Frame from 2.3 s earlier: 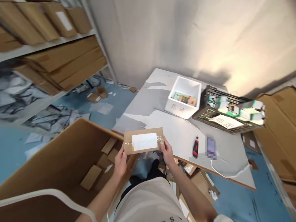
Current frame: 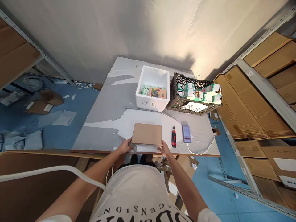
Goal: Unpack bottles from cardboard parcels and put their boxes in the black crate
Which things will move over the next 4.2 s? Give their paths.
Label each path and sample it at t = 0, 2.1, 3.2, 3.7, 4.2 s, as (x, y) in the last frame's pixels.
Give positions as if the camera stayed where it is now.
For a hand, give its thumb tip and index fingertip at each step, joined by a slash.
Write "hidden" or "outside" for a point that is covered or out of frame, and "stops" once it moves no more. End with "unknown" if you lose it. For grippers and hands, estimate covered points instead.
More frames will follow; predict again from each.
red and black utility knife: (174, 138) (174, 138) (173, 133) (158, 122) (146, 129)
right hand: (158, 147)/(159, 139) (163, 138)/(161, 139) (168, 136)/(170, 136) (161, 129)/(160, 121) (150, 131)/(142, 128)

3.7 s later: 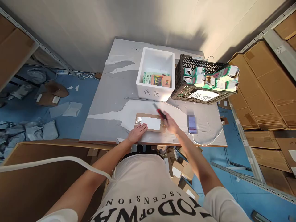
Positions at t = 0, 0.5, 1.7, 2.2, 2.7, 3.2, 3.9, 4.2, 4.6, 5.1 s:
red and black utility knife: (161, 113) (148, 121) (174, 125) (181, 130) (175, 132) (175, 137) (178, 126) stops
left hand: (143, 132)/(149, 129) (142, 131)/(148, 128) (142, 130)/(148, 128) (149, 133)/(150, 122) (151, 132)/(151, 115) (151, 132)/(151, 115) (141, 116)/(140, 108) (140, 116)/(140, 112) (139, 119)/(138, 117) (144, 134)/(141, 132)
right hand: (164, 121)/(163, 113) (153, 124)/(144, 121) (184, 128)/(171, 125) (182, 133)/(181, 127) (174, 135)/(174, 129) (174, 143)/(173, 135) (176, 135)/(176, 126) (175, 135)/(175, 126) (164, 130)/(164, 124) (160, 112)/(160, 108)

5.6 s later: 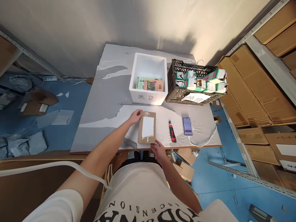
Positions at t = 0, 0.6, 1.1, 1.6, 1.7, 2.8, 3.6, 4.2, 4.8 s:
red and black utility knife: (172, 132) (169, 125) (165, 129) (166, 129) (165, 129) (169, 140) (168, 129) (167, 135) (167, 135)
left hand: (143, 114)/(143, 111) (133, 130)/(130, 126) (146, 132)/(141, 118) (146, 132)/(141, 118) (146, 132)/(141, 118) (147, 132)/(141, 118) (142, 133)/(145, 128) stops
right hand: (153, 146)/(155, 139) (165, 128)/(169, 123) (167, 130)/(167, 124) (168, 132)/(167, 125) (167, 131)/(167, 125) (170, 140)/(167, 134) (168, 134)/(168, 126) (152, 119)/(149, 118) (157, 124)/(156, 116)

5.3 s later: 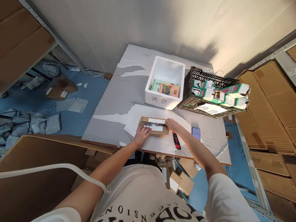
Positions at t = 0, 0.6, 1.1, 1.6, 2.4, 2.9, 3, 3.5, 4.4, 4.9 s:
crumpled white packing paper: (156, 125) (156, 125) (156, 125) (156, 125) (156, 125) (154, 125) (154, 125) (117, 117) (118, 129) (118, 129)
green and white bottle box: hidden hidden (155, 131) (155, 131) (155, 131) (155, 131) (155, 131) (155, 131) (157, 127) (149, 121)
left hand: (148, 134)/(152, 131) (149, 134)/(152, 125) (142, 134)/(146, 121) (152, 133)/(150, 133) (146, 131)/(146, 122) (146, 126)/(147, 126) (146, 126)/(147, 125) (117, 116)/(116, 115) (144, 137)/(146, 134) (142, 132)/(144, 132)
right hand: (170, 127)/(168, 127) (167, 116)/(169, 113) (165, 137)/(160, 133) (164, 131)/(160, 132) (169, 129)/(167, 124) (160, 128)/(161, 124) (161, 127)/(161, 124) (127, 120)/(127, 112) (146, 129)/(143, 127) (154, 125)/(152, 116)

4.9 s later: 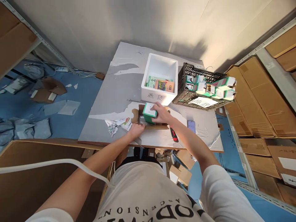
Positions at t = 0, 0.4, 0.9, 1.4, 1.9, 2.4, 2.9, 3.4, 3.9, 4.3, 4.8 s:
brown cardboard parcel with white label: (152, 118) (148, 104) stops
green and white bottle box: (149, 113) (167, 128) (157, 129) (154, 130) (152, 130) (150, 133) (162, 147) stops
pink bottle with silver lid: hidden hidden hidden hidden hidden (153, 126) (168, 119) (167, 126) (167, 126) (168, 125) (165, 124)
left hand: (141, 127)/(143, 128) (140, 115)/(141, 113) (146, 135)/(144, 136) (152, 130)/(144, 122) (155, 134)/(150, 124) (154, 134)/(149, 123) (148, 137)/(148, 123) (164, 148)/(158, 136) (162, 144)/(157, 134) (159, 140)/(160, 135) (164, 144)/(154, 133)
right hand: (152, 119)/(150, 110) (164, 134)/(167, 126) (165, 131)/(168, 127) (170, 134)/(168, 129) (154, 129)/(153, 125) (154, 130)/(154, 122) (179, 107)/(179, 99) (179, 110)/(174, 102) (172, 110)/(173, 106) (181, 109)/(174, 104) (172, 116)/(172, 107)

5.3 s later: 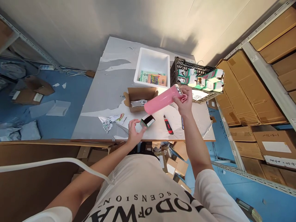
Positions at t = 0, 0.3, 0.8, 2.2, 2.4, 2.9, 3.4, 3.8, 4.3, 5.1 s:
brown cardboard parcel with white label: (141, 99) (141, 99) (141, 99) (141, 99) (141, 99) (141, 99) (141, 99) (141, 99) (140, 99) (146, 117)
green and white bottle box: (148, 122) (146, 120) (144, 120) (149, 118) (147, 119) (159, 112) (213, 68) (199, 74) stops
pink bottle with silver lid: (163, 100) (158, 108) (157, 115) (147, 121) hidden hidden hidden hidden hidden hidden
left hand: (146, 127)/(142, 121) (146, 123)/(148, 121) (149, 126)/(145, 114) (149, 126)/(147, 120) (148, 126)/(142, 115) (147, 124)/(141, 107) (133, 122)/(127, 112) (135, 114)/(129, 110) (136, 111)/(132, 110) (134, 129)/(133, 125)
right hand: (171, 98)/(177, 89) (165, 111)/(172, 103) (161, 119)/(165, 111) (147, 121)/(147, 112) (149, 122)/(143, 118) (161, 116)/(159, 107) (217, 66)/(228, 63) (197, 74)/(202, 73) (155, 108)/(153, 101) (159, 131)/(159, 127)

